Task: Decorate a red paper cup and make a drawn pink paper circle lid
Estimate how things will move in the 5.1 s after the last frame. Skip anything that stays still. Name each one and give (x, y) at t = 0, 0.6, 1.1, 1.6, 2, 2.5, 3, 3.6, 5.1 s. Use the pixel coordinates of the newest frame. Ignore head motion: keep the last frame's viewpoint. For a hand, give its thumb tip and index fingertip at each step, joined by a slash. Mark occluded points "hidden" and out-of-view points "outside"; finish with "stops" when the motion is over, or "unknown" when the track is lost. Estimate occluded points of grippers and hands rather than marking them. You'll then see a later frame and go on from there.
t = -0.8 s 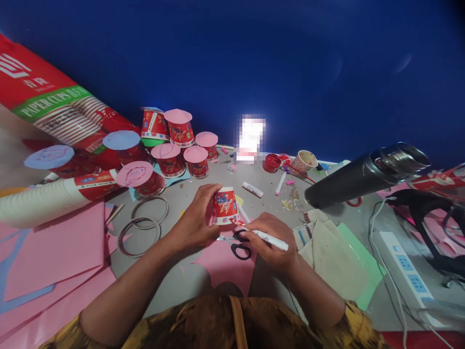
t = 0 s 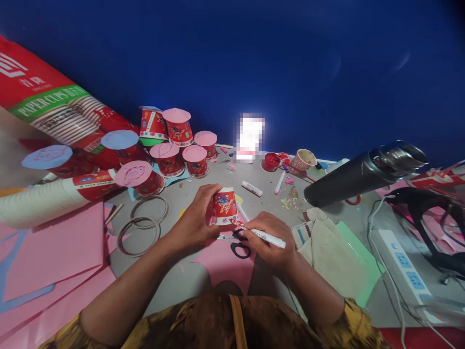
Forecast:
right hand: (246, 230)/(241, 232) (248, 228)/(243, 232) (251, 227)/(245, 231) (246, 230)/(242, 233) (255, 224)/(250, 229) (250, 228)/(246, 231) (241, 235)/(237, 237) stops

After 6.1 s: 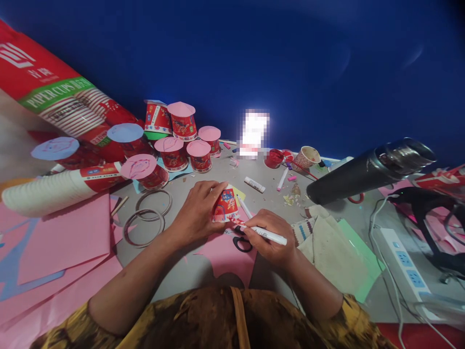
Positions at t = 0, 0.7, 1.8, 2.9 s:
red patterned paper cup: (226, 205) (226, 205) (226, 206) (233, 198)
white marker pen with red end: (264, 233) (264, 233) (261, 232) (267, 215)
right hand: (246, 226)/(243, 230) (247, 226)/(243, 229) (245, 226)/(241, 230) (253, 214)/(253, 208)

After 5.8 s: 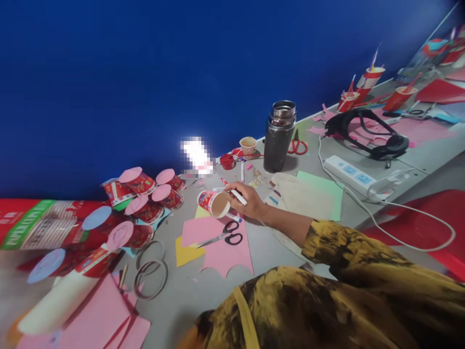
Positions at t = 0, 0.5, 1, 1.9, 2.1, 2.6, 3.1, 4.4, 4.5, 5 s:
red patterned paper cup: (214, 203) (212, 207) (213, 204) (213, 203) (214, 202) (209, 207) stops
white marker pen with red end: (236, 194) (234, 197) (236, 198) (238, 193) (238, 193) (232, 202) (231, 202) (230, 207) stops
right hand: (229, 201)/(223, 194) (230, 201)/(223, 195) (229, 199)/(222, 195) (231, 199)/(227, 191) (232, 199)/(227, 191) (228, 206)/(221, 200) (226, 208)/(220, 200) (223, 212)/(217, 207) stops

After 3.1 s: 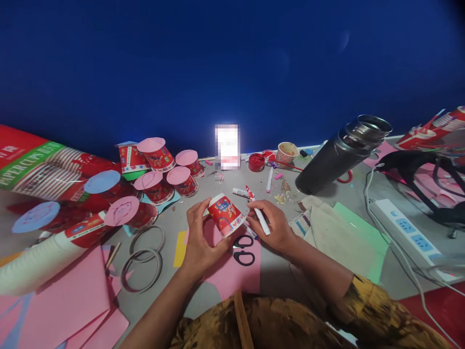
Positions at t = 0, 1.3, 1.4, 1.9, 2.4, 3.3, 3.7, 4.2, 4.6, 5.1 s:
white marker pen with red end: (259, 214) (260, 223) (261, 223) (257, 223) (267, 230) (265, 226) (268, 220) (265, 223) (261, 228) (266, 219)
left hand: (230, 232)/(212, 199) (232, 232)/(217, 199) (234, 236)/(216, 198) (233, 234)/(217, 199) (219, 230)/(214, 199) (219, 232)/(218, 201) (220, 233)/(217, 200) (224, 232)/(223, 204) (232, 232)/(225, 204) (231, 231)/(223, 203)
right hand: (250, 218)/(247, 208) (248, 224)/(245, 217) (249, 223)/(245, 217) (247, 225)/(242, 219) (255, 233)/(244, 221) (249, 226)/(247, 227) (254, 220)/(252, 223) (252, 225)/(247, 221) (248, 228)/(243, 225) (255, 219)/(249, 217)

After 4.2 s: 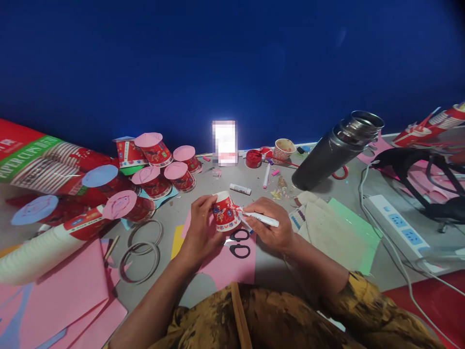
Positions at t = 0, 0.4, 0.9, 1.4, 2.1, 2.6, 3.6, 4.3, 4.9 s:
white marker pen with red end: (259, 216) (255, 221) (261, 212) (266, 209) (267, 213) (269, 208) (273, 206) (256, 217) (263, 214)
left hand: (221, 225)/(219, 198) (228, 226)/(221, 198) (227, 225)/(219, 197) (224, 227)/(216, 195) (227, 230)/(215, 197) (230, 233)/(215, 198) (229, 229)/(213, 197) (233, 233)/(212, 199) (227, 230)/(210, 195)
right hand: (246, 218)/(242, 214) (242, 220)/(238, 217) (249, 212)/(243, 210) (255, 207)/(250, 209) (256, 211)/(252, 217) (258, 208)/(253, 212) (263, 205)/(259, 213) (243, 219)/(242, 216) (254, 218)/(243, 210)

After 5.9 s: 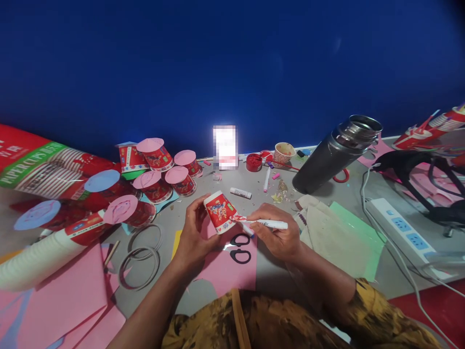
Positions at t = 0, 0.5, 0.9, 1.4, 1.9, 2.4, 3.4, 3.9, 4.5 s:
red patterned paper cup: (221, 211) (220, 210) (227, 216) (231, 219) (230, 220) (226, 217) (223, 215) stops
white marker pen with red end: (265, 223) (269, 220) (268, 224) (265, 223) (270, 217) (275, 213) (265, 225) (264, 224) (272, 217)
left hand: (226, 232)/(209, 198) (225, 230)/(207, 200) (231, 234)/(214, 201) (230, 235)/(218, 204) (236, 239)/(215, 204) (234, 237)/(211, 204) (227, 233)/(212, 200) stops
right hand: (250, 224)/(246, 224) (257, 219)/(252, 222) (253, 223)/(248, 222) (250, 222)/(246, 221) (257, 215)/(252, 217) (263, 212)/(257, 211) (250, 227)/(243, 218) (251, 225)/(244, 221) (259, 216)/(251, 216)

